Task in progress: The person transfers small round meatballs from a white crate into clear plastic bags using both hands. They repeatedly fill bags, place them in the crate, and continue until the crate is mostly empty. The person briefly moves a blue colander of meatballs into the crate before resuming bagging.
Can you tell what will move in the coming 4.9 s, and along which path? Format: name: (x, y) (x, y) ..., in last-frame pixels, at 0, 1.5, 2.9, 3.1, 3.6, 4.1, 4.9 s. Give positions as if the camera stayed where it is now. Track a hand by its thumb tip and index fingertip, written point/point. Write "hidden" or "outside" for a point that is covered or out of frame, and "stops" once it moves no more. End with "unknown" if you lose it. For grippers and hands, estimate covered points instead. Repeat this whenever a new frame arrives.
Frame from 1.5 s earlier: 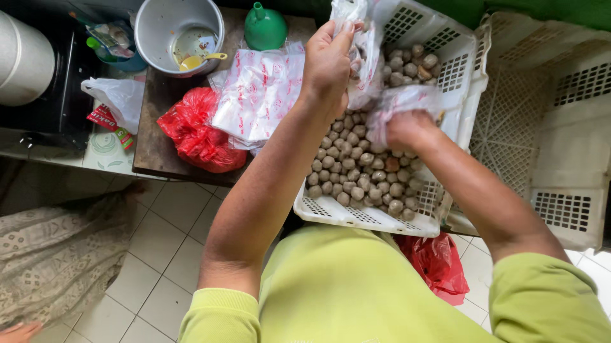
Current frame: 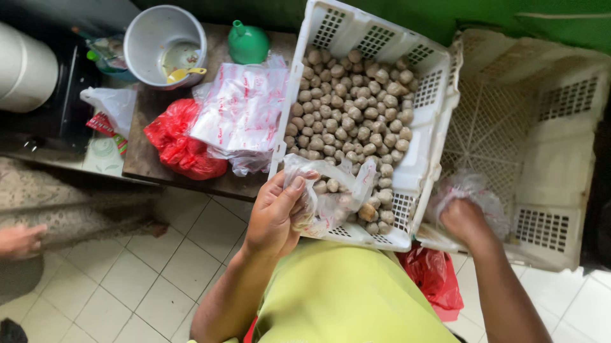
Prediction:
left hand: (300, 180)/(314, 177) (295, 185)/(312, 185) (295, 190)/(313, 184) (295, 190)/(313, 184) (296, 188)/(313, 181) (291, 189)/(309, 182) (298, 185)/(314, 175)
right hand: (441, 202)/(444, 201) (345, 221)/(353, 220) (351, 147)/(354, 136) (374, 136)/(378, 121) (342, 209)/(342, 191) (361, 117)/(348, 107) (343, 160)/(348, 159)

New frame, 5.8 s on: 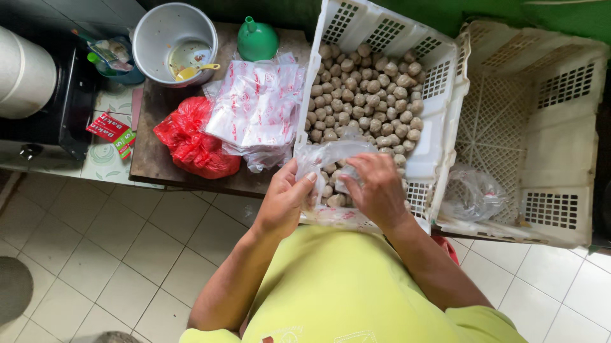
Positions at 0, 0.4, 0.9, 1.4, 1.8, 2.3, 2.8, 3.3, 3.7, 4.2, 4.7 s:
clear plastic bag of meatballs with red print: (336, 181) (342, 176) (357, 190) (368, 186) (364, 185) (362, 181) (359, 179) (347, 183) (354, 198) (361, 188) (363, 184)
left hand: (314, 174)/(321, 160) (295, 161)/(304, 154) (327, 178)/(340, 171) (321, 174)/(337, 167) (326, 175)/(341, 167) (323, 174)/(338, 166) (324, 173)/(336, 162) (314, 171)/(327, 164) (311, 186)/(330, 180) (331, 179)/(334, 161) (337, 180)/(339, 158)
right hand: (336, 180)/(349, 158) (385, 178)/(380, 167) (420, 203)/(406, 186) (400, 137)/(399, 136) (394, 185)/(398, 171) (412, 116)/(411, 119) (399, 129)/(404, 114) (362, 192)/(355, 160) (404, 220)/(385, 196) (413, 208)/(396, 203) (374, 112)/(372, 98)

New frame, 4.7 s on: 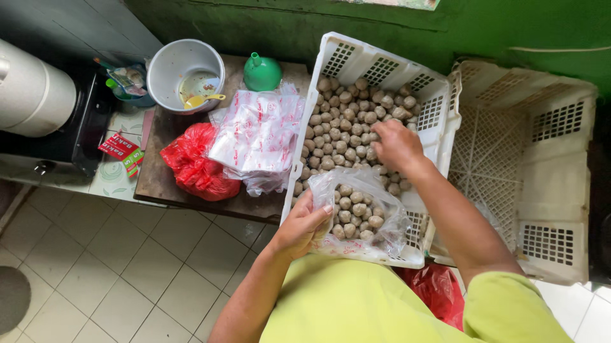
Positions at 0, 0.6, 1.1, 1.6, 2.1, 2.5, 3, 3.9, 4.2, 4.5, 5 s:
left hand: (332, 207)/(335, 186) (333, 207)/(340, 185) (333, 206)/(340, 187) (323, 212)/(332, 194) (323, 210)/(334, 194) (321, 213)/(329, 196) (321, 212)/(329, 195) (323, 213)/(335, 196) (322, 212)/(332, 193) stops
right hand: (371, 141)/(369, 128) (330, 150)/(341, 136) (368, 184)/(369, 172) (397, 137)/(391, 133) (394, 149)/(387, 144) (372, 229)/(368, 210) (391, 132)/(389, 120) (359, 151)/(349, 149) (384, 191)/(382, 176) (380, 149)/(380, 137) (378, 169)/(384, 153)

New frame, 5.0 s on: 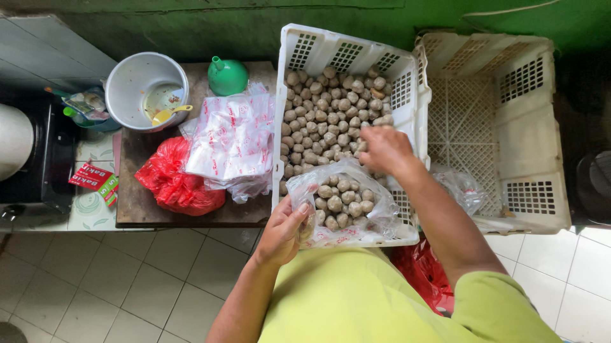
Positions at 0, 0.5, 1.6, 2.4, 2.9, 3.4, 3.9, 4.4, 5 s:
clear plastic bag of meatballs with red print: (343, 203) (340, 203) (337, 204) (326, 205) (346, 204) stops
left hand: (307, 208)/(315, 188) (304, 209)/(313, 190) (311, 207)/(319, 187) (309, 199)/(317, 188) (318, 214)/(330, 194) (301, 215)/(311, 203) (295, 211)/(305, 197) (301, 211)/(314, 198) (306, 215)/(318, 201)
right hand: (360, 154)/(363, 138) (378, 121)/(385, 112) (314, 122)/(314, 111) (343, 219)/(336, 192) (388, 201)/(390, 193) (333, 140)/(329, 139) (378, 177)/(379, 163) (342, 141)/(343, 124) (342, 136)/(343, 127)

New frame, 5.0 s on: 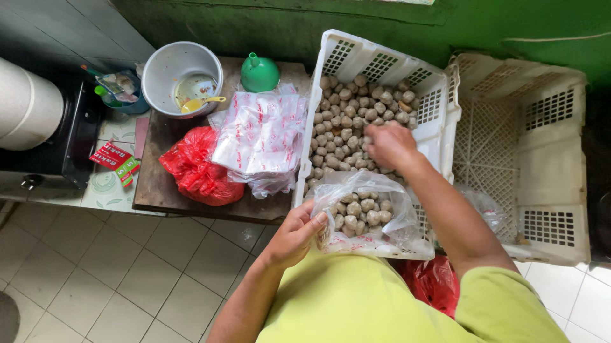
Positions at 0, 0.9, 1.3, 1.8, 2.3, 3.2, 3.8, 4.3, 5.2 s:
clear plastic bag of meatballs with red print: (363, 212) (363, 210) (356, 212) (361, 210) (355, 211) (342, 208) (363, 219) (367, 209) (365, 211)
left hand: (325, 217)/(337, 205) (325, 217)/(338, 202) (324, 220)/(336, 202) (321, 217)/(332, 200) (325, 215)/(335, 199) (322, 212)/(331, 196) (319, 201)/(332, 202) (335, 215)/(335, 198) (333, 213)/(334, 202)
right hand: (366, 144)/(367, 135) (355, 151)/(358, 139) (378, 204)/(370, 190) (371, 138)/(361, 130) (366, 182)/(363, 182) (341, 229)/(338, 204) (420, 225)/(416, 207) (411, 161)/(406, 155) (378, 159)/(376, 145)

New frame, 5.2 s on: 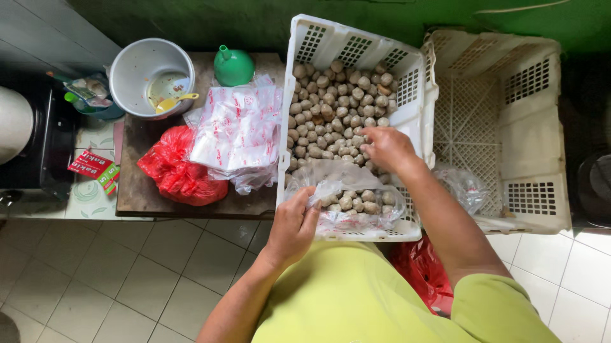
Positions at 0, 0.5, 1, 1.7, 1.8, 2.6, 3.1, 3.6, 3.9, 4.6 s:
small round meatball: hidden hidden hidden (375, 157) (370, 201) hidden hidden hidden hidden hidden
left hand: (317, 203)/(318, 192) (315, 200)/(315, 182) (316, 196)/(323, 190) (315, 196)/(324, 187) (316, 195)/(325, 185) (311, 196)/(320, 184) (314, 196)/(325, 182) (318, 193)/(327, 178) (320, 190)/(325, 175) (326, 200)/(330, 195)
right hand: (361, 145)/(358, 131) (361, 148)/(360, 133) (366, 150)/(369, 144) (366, 164)/(361, 155) (364, 214)/(353, 201) (350, 129)/(355, 120) (358, 156)/(356, 147) (368, 140)/(365, 130) (378, 208)/(370, 194) (330, 127)/(329, 118)

